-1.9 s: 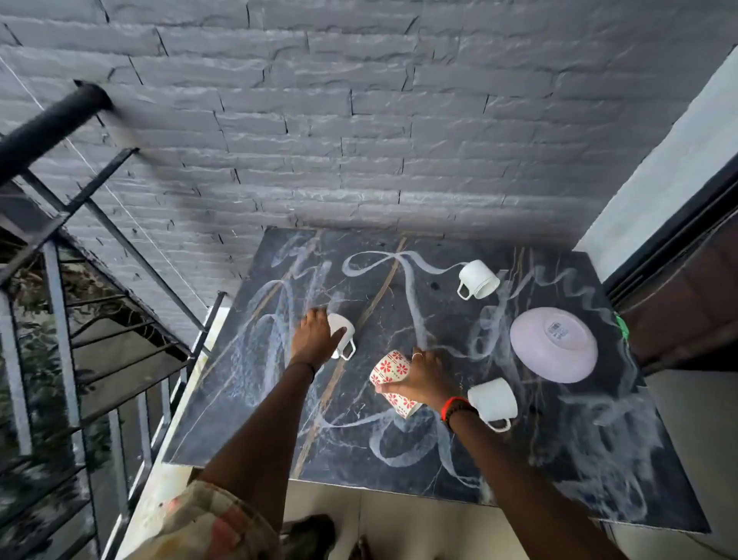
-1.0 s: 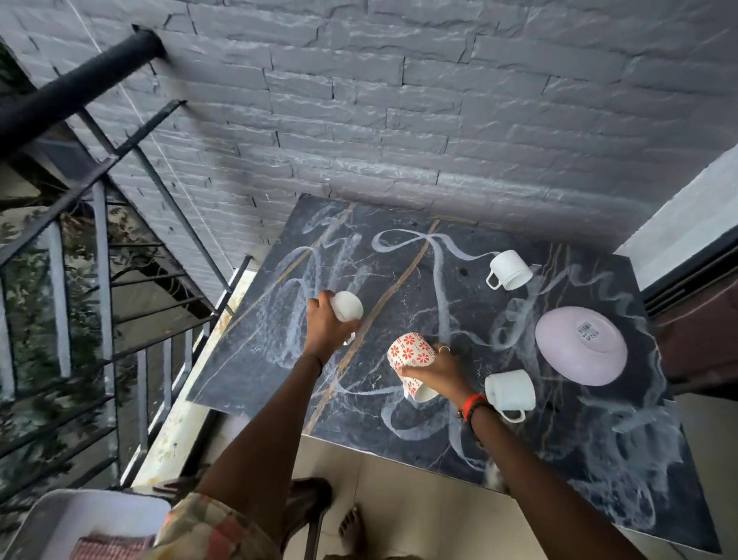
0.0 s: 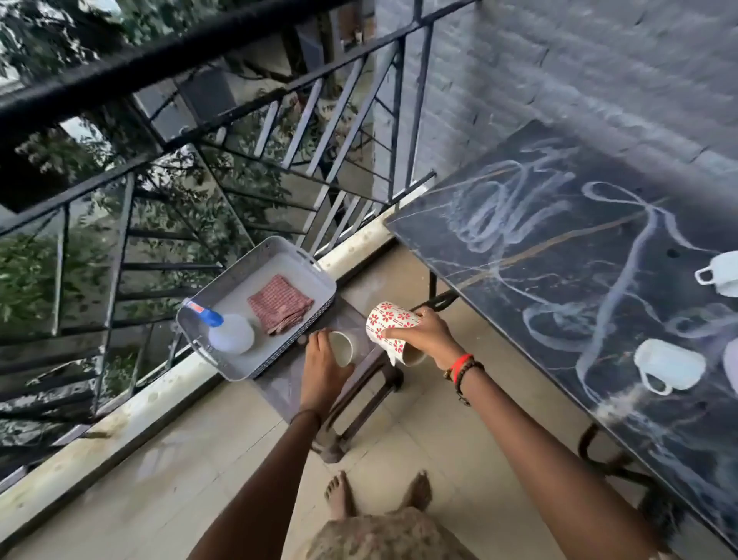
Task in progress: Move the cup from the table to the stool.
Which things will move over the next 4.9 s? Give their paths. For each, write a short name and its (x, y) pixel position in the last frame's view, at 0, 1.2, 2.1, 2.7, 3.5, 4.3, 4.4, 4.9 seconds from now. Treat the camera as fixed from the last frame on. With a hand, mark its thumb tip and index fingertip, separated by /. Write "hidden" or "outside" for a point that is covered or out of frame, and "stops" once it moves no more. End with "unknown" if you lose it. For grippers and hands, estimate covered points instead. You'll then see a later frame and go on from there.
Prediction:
small white cup: (339, 349) (276, 381) stops
red floral mug: (394, 330) (303, 391) stops
white cup: (670, 365) (670, 365) (670, 365) (670, 365) (669, 369) (554, 316) (519, 317) (331, 339)
white cup: (724, 272) (724, 272) (724, 272) (724, 272) (737, 266) (627, 271) (597, 272) (399, 317)
left hand: (354, 368)/(329, 341) (286, 395)/(266, 369) (397, 337)/(385, 310) (657, 346)/(634, 333) (667, 384)/(659, 357) (556, 339)/(540, 293) (519, 343)/(500, 298) (337, 364)/(323, 324)
right hand: (374, 337)/(399, 322) (288, 417)/(305, 360) (507, 363)/(525, 360) (734, 352)/outside (715, 273)/outside (614, 276)/(610, 277) (578, 278)/(574, 278) (395, 332)/(407, 313)

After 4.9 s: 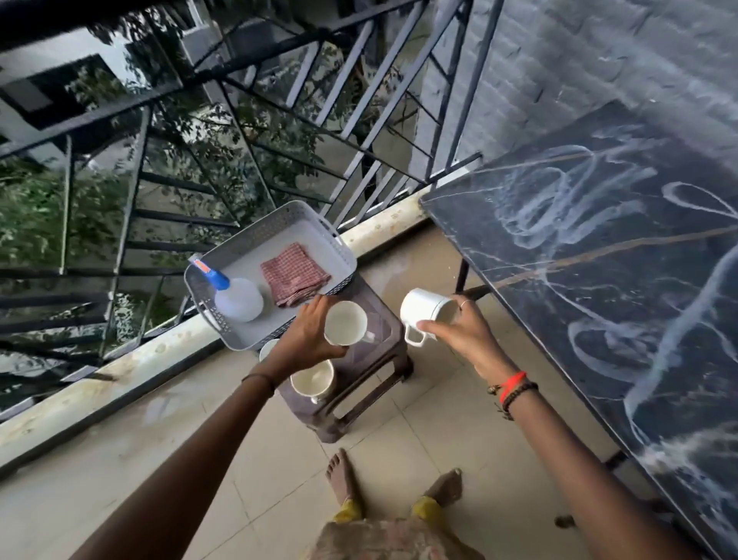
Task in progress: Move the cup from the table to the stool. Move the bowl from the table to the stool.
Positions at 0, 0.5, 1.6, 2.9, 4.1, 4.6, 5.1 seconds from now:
white cup: (345, 323) (314, 319) (317, 330) stops
white cup: (427, 312) (351, 342) (344, 345) stops
pink bowl: outside outside outside outside outside outside (733, 327)
left hand: (348, 352)/(338, 305) (314, 340)/(314, 300) (310, 339)/(325, 306) (531, 307)/(536, 298) outside outside (736, 341)/(673, 286)
right hand: (418, 326)/(435, 306) (348, 361)/(359, 321) (339, 357)/(351, 328) (635, 381)/(638, 371) outside outside outside

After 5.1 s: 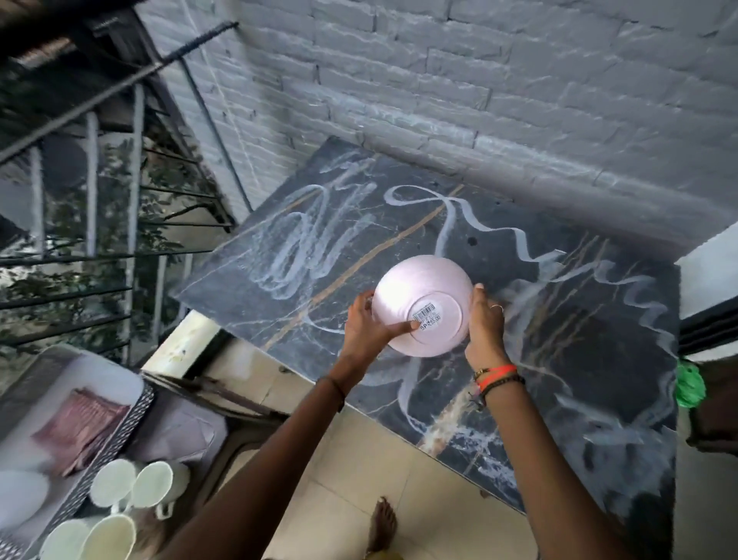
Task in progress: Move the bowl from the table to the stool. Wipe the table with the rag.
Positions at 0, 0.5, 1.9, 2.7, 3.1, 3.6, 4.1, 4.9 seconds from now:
pink bowl: (424, 306) (176, 373) (182, 415) stops
spray bottle with blue nozzle: (18, 498) (18, 498) (18, 498) (18, 498) (18, 498) (18, 498) outside outside
red checkered rag: (80, 428) (80, 428) (80, 428) (80, 428) (80, 428) (74, 431) (68, 425) (122, 347)
left hand: (414, 324)/(375, 291) (158, 401)/(106, 371) (168, 458)/(183, 454) outside outside outside outside outside
right hand: (470, 281)/(454, 297) (241, 323)/(238, 333) (223, 416)/(223, 392) (198, 375)/(201, 359) (84, 392)/(99, 380) (75, 435)/(109, 397) (66, 438)/(81, 420) (127, 349)/(131, 340)

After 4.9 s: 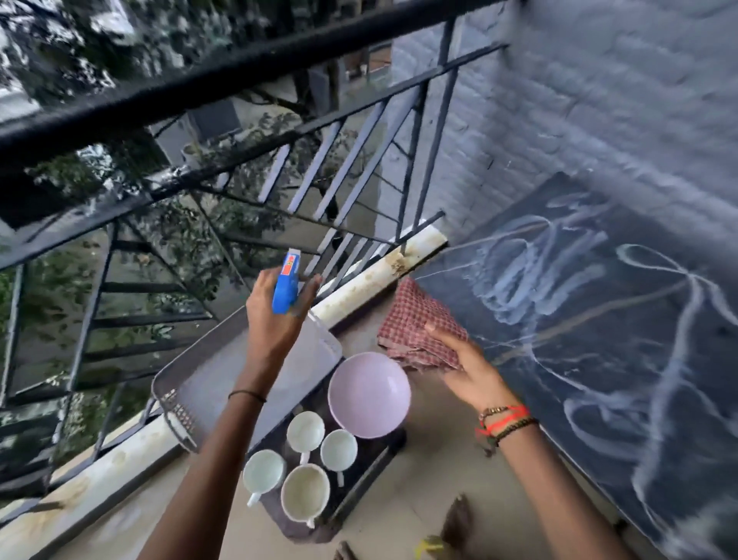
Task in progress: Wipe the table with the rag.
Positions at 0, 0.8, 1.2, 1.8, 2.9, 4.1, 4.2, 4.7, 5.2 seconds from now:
spray bottle with blue nozzle: (288, 314) (556, 273) (566, 244) (561, 229) (504, 294) (479, 251) (478, 247) (466, 237) (481, 227)
red checkered rag: (420, 326) (684, 309) (689, 288) (664, 273) (667, 321) (528, 251) (541, 268) (510, 224) (596, 231)
left hand: (316, 278)/(301, 288) (630, 192)/(567, 235) (626, 175)/(606, 205) (630, 168)/(598, 199) (551, 218)/(532, 249) (518, 185)/(511, 202) (515, 181)/(509, 198) (503, 170)/(496, 190) (517, 165)/(515, 179)
right hand: (426, 329)/(420, 320) (693, 316)/(666, 308) (694, 294)/(676, 290) (671, 278)/(660, 278) (665, 324)/(658, 320) (506, 263)/(509, 245) (517, 278)/(519, 259) (488, 235)/(489, 218) (569, 232)/(579, 219)

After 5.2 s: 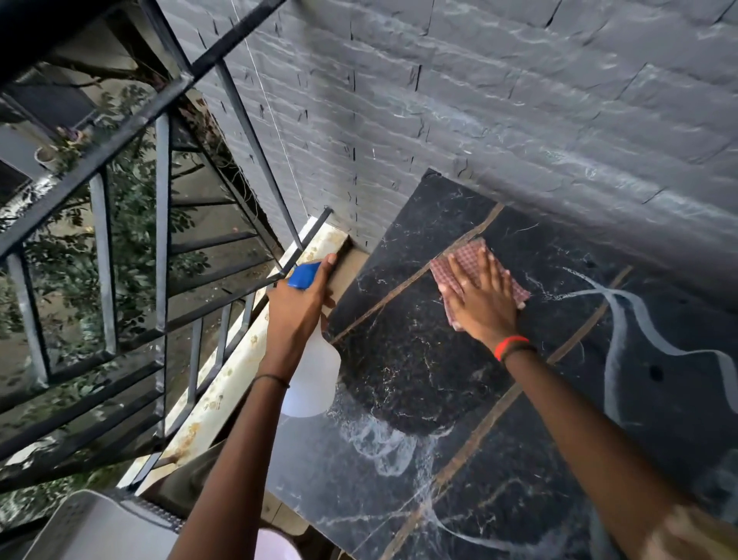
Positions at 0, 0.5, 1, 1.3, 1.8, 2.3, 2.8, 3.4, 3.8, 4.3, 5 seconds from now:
spray bottle with blue nozzle: (310, 359) (333, 322) (328, 305) (328, 296) (317, 304) (305, 329) (292, 380) (299, 492) outside outside outside
red checkered rag: (477, 281) (462, 307) (446, 222) (480, 245) (407, 217) (463, 268) (411, 356) (400, 361) (471, 395) stops
left hand: (329, 253)/(336, 271) (354, 221)/(360, 240) (351, 209)/(352, 227) (348, 200)/(353, 218) (335, 204)/(340, 221) (321, 227)/(327, 253) (304, 263)/(314, 292) (312, 357)/(321, 391) (307, 476)/(313, 500) (281, 524)/(282, 553) outside
right hand: (446, 285)/(457, 255) (441, 316)/(444, 286) (418, 230)/(425, 203) (456, 250)/(460, 222) (382, 229)/(382, 203) (430, 274)/(434, 242) (386, 378)/(382, 339) (374, 384)/(368, 344) (439, 411)/(440, 370) stops

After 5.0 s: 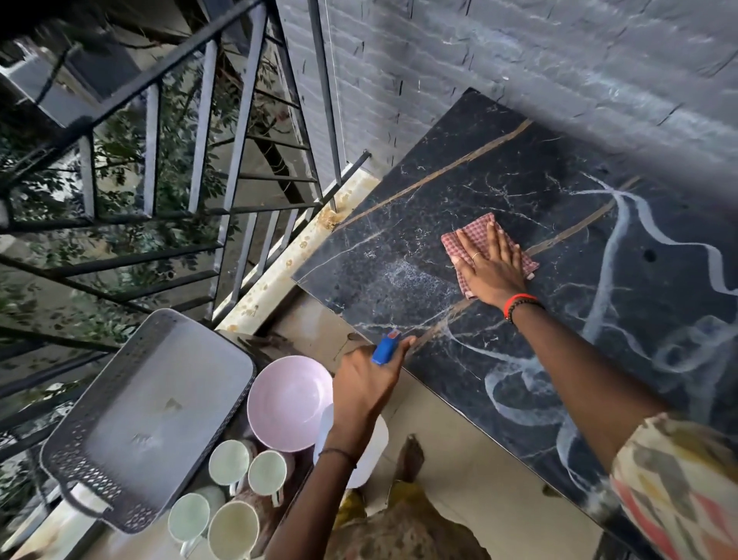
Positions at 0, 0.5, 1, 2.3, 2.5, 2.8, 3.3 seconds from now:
spray bottle with blue nozzle: (360, 433) (305, 426) (290, 388) (254, 360) (263, 353) (292, 329) (378, 287)
red checkered rag: (488, 252) (409, 262) (428, 285) (361, 300) (432, 291) (394, 259) (465, 245)
left hand: (412, 336)/(384, 367) (341, 321)/(333, 342) (323, 295)/(327, 309) (277, 266)/(281, 279) (289, 256)/(296, 273) (331, 236)/(331, 264) (433, 194)/(421, 226)
right hand: (458, 258)/(462, 230) (377, 278)/(382, 246) (402, 294)/(405, 262) (344, 316)/(339, 287) (409, 292)/(410, 263) (368, 270)/(368, 242) (436, 252)/(434, 229)

